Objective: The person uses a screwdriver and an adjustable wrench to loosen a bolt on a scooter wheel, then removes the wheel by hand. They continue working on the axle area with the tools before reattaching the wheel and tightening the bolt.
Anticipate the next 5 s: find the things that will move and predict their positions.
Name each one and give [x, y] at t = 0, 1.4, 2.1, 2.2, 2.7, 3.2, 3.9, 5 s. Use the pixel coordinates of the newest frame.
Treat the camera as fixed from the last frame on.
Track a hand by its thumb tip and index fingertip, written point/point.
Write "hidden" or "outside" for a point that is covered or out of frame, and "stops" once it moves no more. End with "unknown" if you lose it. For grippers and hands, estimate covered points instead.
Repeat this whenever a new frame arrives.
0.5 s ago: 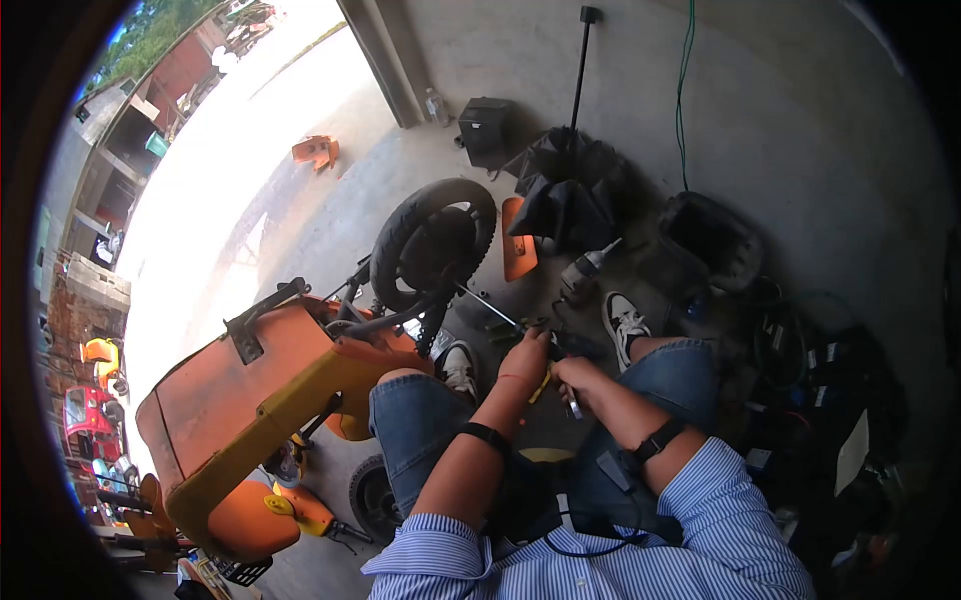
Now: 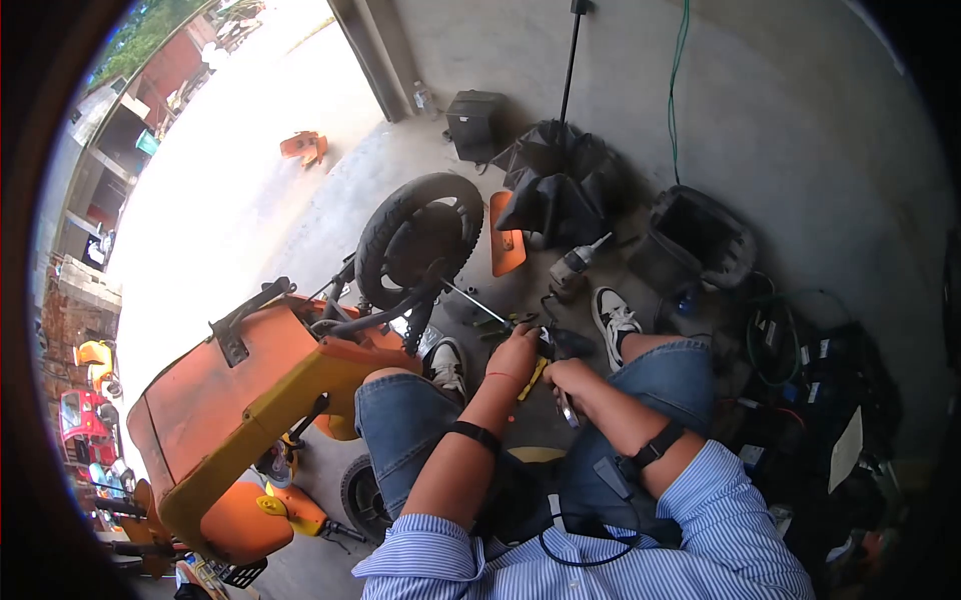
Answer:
long screwdriver with black handle: [505, 322] [506, 316] [487, 319] [477, 311] [436, 297] [396, 299] [458, 307] [392, 304]
silver adjustable wrench: [559, 381] [592, 273] [556, 361] [552, 360] [556, 362] [563, 362] [564, 363] [569, 368]
left hand: [533, 351]/[540, 330] [521, 341]/[533, 321] [507, 348]/[509, 315] [504, 346]/[503, 311] [449, 300]/[441, 283] [414, 291]/[404, 285] [472, 321]/[468, 302] [410, 298]/[402, 290]
right hand: [546, 375]/[549, 377] [589, 349]/[608, 298] [543, 348]/[552, 353] [536, 350]/[544, 352] [541, 353]/[549, 356] [545, 354]/[552, 357] [547, 358]/[552, 360] [549, 362]/[554, 363]

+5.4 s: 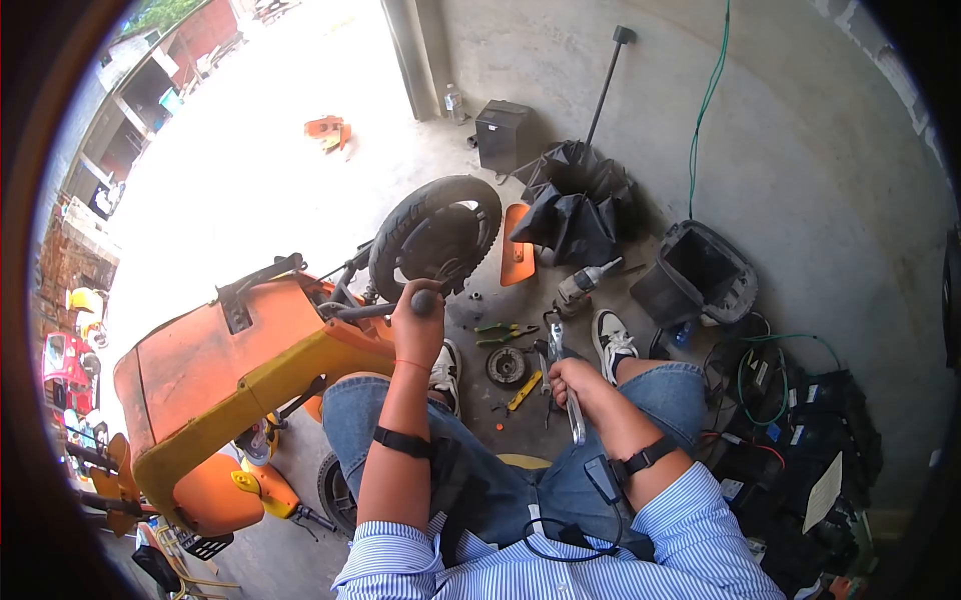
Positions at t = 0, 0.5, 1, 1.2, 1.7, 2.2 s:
long screwdriver with black handle: [426, 298] [475, 309] stops
left hand: [438, 296]/[435, 287] [483, 325]/[487, 307] [485, 334]/[493, 316] [489, 336]/[497, 316] [486, 333]/[496, 317] [480, 332]/[490, 317]

